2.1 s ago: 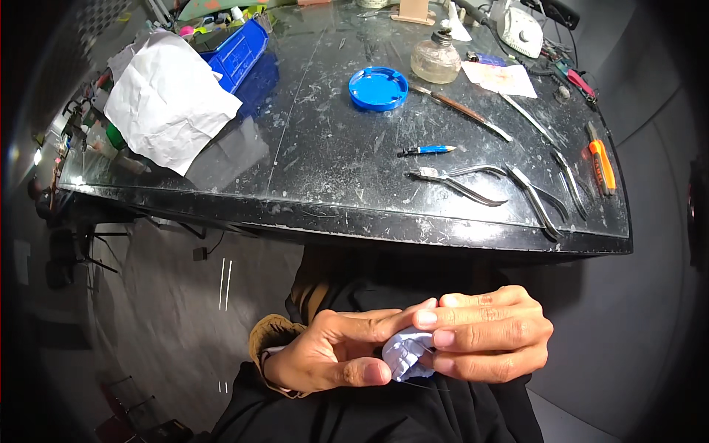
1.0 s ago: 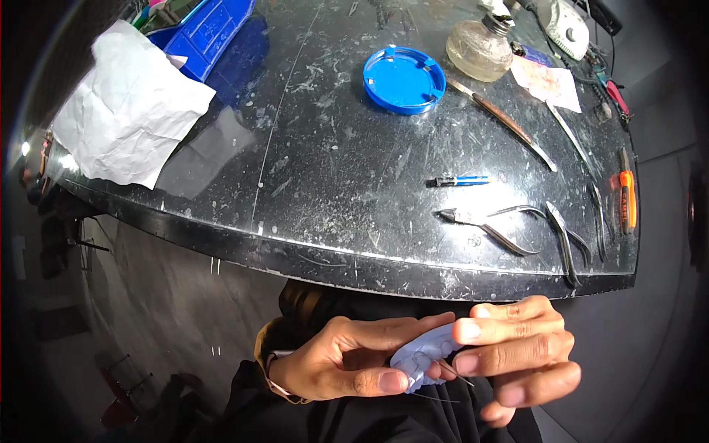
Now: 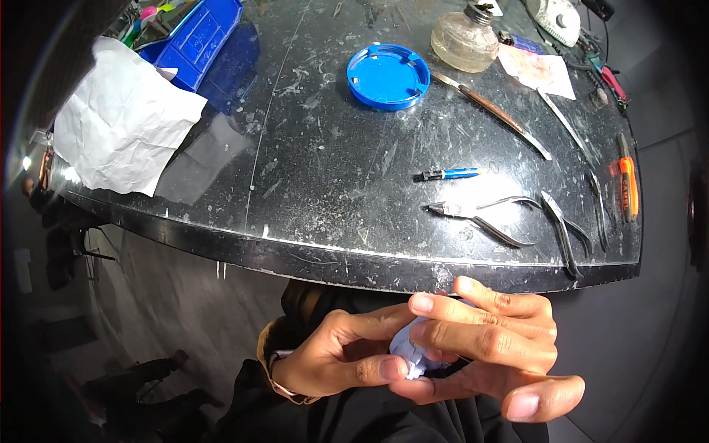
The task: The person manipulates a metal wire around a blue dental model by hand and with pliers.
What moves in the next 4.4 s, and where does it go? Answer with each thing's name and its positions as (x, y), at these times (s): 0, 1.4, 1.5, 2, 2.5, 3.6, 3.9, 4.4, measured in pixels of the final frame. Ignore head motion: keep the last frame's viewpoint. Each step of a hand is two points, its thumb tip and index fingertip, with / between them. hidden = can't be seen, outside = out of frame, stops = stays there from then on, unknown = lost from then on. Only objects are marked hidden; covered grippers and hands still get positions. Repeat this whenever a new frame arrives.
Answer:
light blue dental model: (412, 349) (412, 340) (417, 321) (396, 291) (398, 293) (409, 306) (419, 322) (434, 371)
thin bent metal wire: (412, 361) (399, 334) (401, 316) (385, 287) (386, 286) (395, 297) (404, 318) (415, 332)
left hand: (389, 376)/(436, 315) (376, 360)/(436, 314) (369, 342)/(432, 293) (369, 325)/(418, 268) (365, 326)/(416, 282) (358, 327)/(428, 290) (371, 344)/(441, 304) (408, 374)/(462, 327)
right hand: (396, 367)/(513, 385) (395, 375)/(632, 339) (422, 392)/(607, 305) (422, 345)/(443, 310) (419, 335)/(442, 313) (428, 344)/(444, 325) (430, 385)/(528, 287) (406, 391)/(669, 300)

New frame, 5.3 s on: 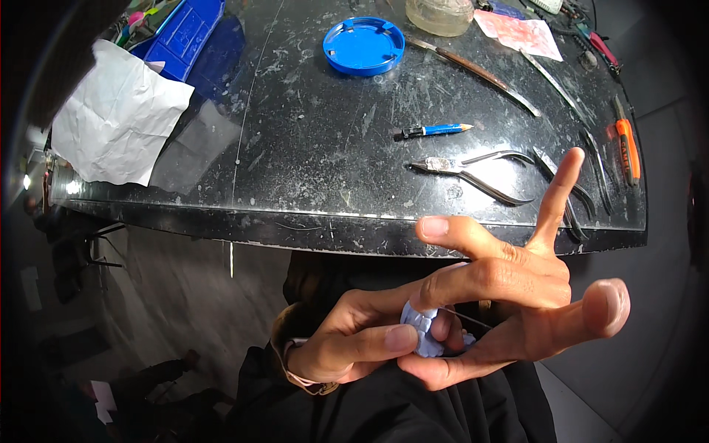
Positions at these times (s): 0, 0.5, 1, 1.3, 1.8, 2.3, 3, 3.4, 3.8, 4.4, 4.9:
light blue dental model: (422, 326) (414, 332) (403, 319) (406, 303) (403, 308) (421, 315) (417, 310) (419, 310) (414, 317) (420, 316) (422, 320)
thin bent metal wire: (422, 321) (418, 334) (417, 321) (417, 311) (404, 319) (414, 321) (410, 315) (413, 314) (409, 325) (426, 321) (428, 321)
left hand: (406, 336)/(461, 303) (377, 329)/(428, 334) (386, 334)/(415, 235) (415, 333)/(379, 270) (413, 334)/(398, 301) (394, 324)/(360, 309) (393, 329)/(359, 305) (392, 328)/(360, 302) (403, 342)/(382, 306) (416, 334)/(401, 303) (425, 334)/(413, 302)
right hand: (397, 364)/(681, 229) (421, 332)/(617, 234) (424, 327)/(615, 245) (419, 329)/(606, 252) (422, 325)/(585, 249) (422, 324)/(568, 252) (411, 322)/(477, 245) (412, 324)/(488, 253) (404, 313)/(503, 241) (420, 322)/(494, 239) (428, 323)/(520, 218)

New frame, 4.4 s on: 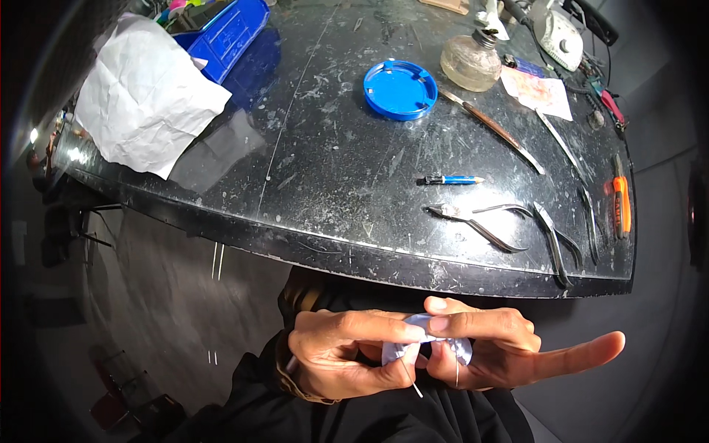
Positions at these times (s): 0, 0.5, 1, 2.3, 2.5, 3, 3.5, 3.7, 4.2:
light blue dental model: (424, 336) (418, 339) (419, 336) (432, 345) (428, 342) (439, 344) (441, 347) (438, 347) (403, 306)
thin bent metal wire: (429, 340) (430, 340) (429, 337) (429, 348) (423, 347) (421, 349) (420, 352) (418, 352) (399, 311)
left hand: (417, 351)/(410, 323) (424, 352)/(418, 324) (426, 358)/(406, 316) (421, 364)/(411, 332) (418, 365)/(408, 334) (414, 371)/(405, 342) (408, 367)/(393, 345) (403, 364)/(387, 344) (387, 317)/(364, 266)
right hand: (422, 341)/(492, 278) (428, 343)/(514, 264) (428, 336)/(509, 265) (423, 350)/(473, 302) (416, 349)/(461, 307) (426, 354)/(454, 317) (426, 348)/(449, 322) (427, 353)/(446, 324) (433, 343)/(427, 333)

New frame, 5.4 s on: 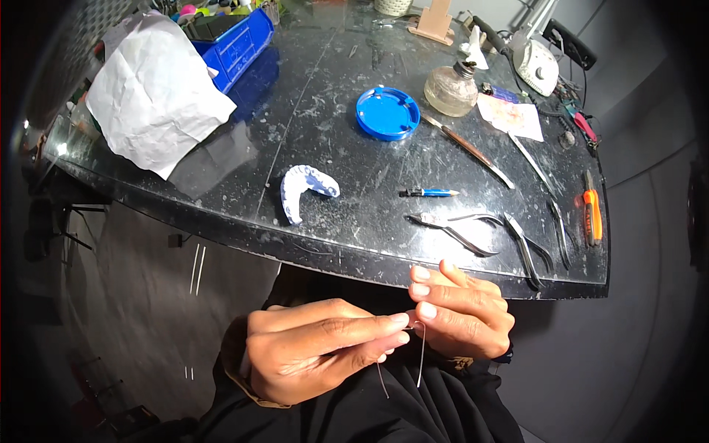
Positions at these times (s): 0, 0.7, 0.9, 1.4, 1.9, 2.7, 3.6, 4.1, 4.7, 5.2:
light blue dental model: (301, 186) (301, 186) (301, 186) (308, 188) (398, 322) (423, 283) (419, 305) (413, 290) (419, 290) (420, 290)
thin bent metal wire: (412, 327) (406, 357) (402, 337) (386, 330) (406, 315) (423, 281) (418, 307) (410, 300) (416, 299) (419, 300)
left hand: (396, 337)/(394, 317) (391, 357)/(394, 342) (388, 350)/(387, 334) (318, 202)/(300, 183) (398, 321)/(427, 276) (380, 276)/(426, 266) (394, 340)/(430, 283) (393, 327)/(434, 284) (399, 305)/(431, 274) (405, 311)/(436, 274)
right hand: (397, 323)/(416, 299) (407, 354)/(408, 351) (414, 361)/(405, 371) (403, 339)/(421, 338) (434, 349)/(442, 327) (431, 284)/(443, 287) (442, 315)/(450, 313) (440, 317)/(471, 292) (395, 330)/(483, 254) (398, 326)/(489, 239)

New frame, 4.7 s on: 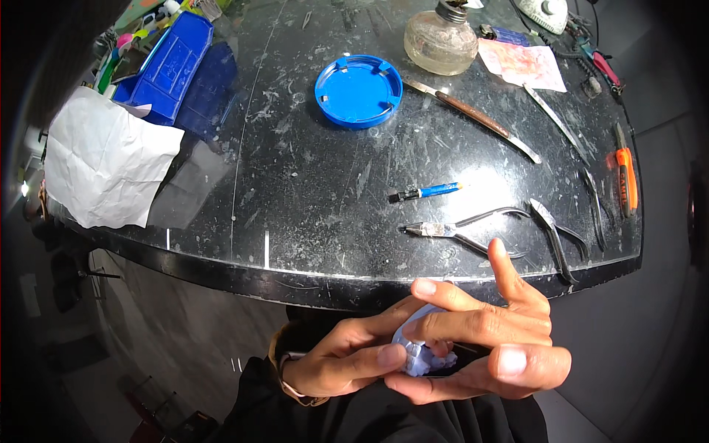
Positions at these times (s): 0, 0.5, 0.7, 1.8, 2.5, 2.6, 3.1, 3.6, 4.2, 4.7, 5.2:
light blue dental model: (417, 346) (418, 345) (431, 349) (427, 250) (435, 266) (432, 259) (426, 238) (439, 283) (436, 402) (453, 400) (446, 383)
thin bent metal wire: (413, 353) (417, 354) (427, 358) (404, 249) (413, 261) (411, 255) (406, 230) (427, 273) (426, 393) (441, 393) (434, 378)
left hand: (396, 356)/(441, 299) (403, 363)/(447, 299) (402, 370)/(456, 324) (362, 293)/(430, 191) (380, 313)/(423, 188) (382, 310)/(426, 181) (389, 277)/(408, 179) (422, 316)/(446, 219) (402, 397)/(454, 354) (409, 395)/(473, 341) (403, 384)/(461, 348)
right hand: (394, 379)/(490, 350) (399, 370)/(502, 337) (404, 375)/(565, 320) (461, 342)/(481, 270) (454, 304)/(502, 234) (468, 323)/(545, 242) (428, 299)/(468, 263) (449, 381)/(642, 268) (409, 408)/(567, 393) (426, 403)/(583, 372) (416, 394)/(570, 363)

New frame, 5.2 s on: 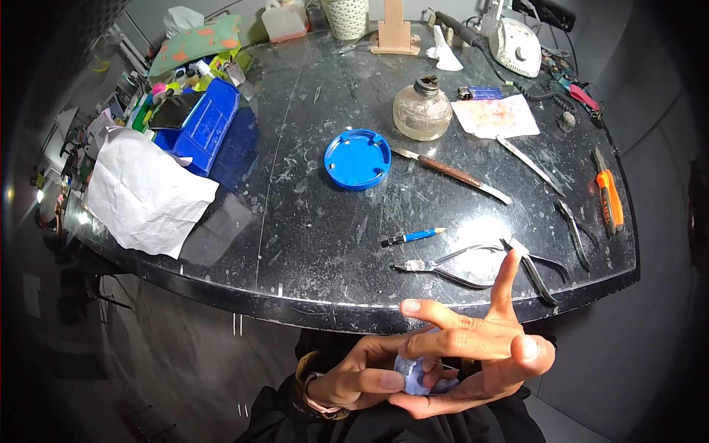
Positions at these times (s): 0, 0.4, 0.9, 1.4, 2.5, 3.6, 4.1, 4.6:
light blue dental model: (414, 369) (412, 364) (415, 367) (394, 392) (398, 354) (396, 373) (394, 374) (400, 375)
thin bent metal wire: (410, 372) (408, 367) (408, 368) (404, 387) (400, 357) (393, 373) (394, 379) (401, 380)
left hand: (389, 383)/(440, 358) (384, 379)/(438, 353) (384, 375)/(440, 346) (378, 393)/(434, 371) (399, 372)/(379, 343) (391, 381)/(381, 366) (390, 381)/(381, 370) (402, 388)/(389, 367)
right hand: (398, 390)/(489, 332) (399, 378)/(443, 357) (405, 394)/(551, 287) (423, 384)/(496, 332) (396, 352)/(555, 291) (398, 376)/(519, 303) (393, 384)/(476, 312) (399, 376)/(537, 308)

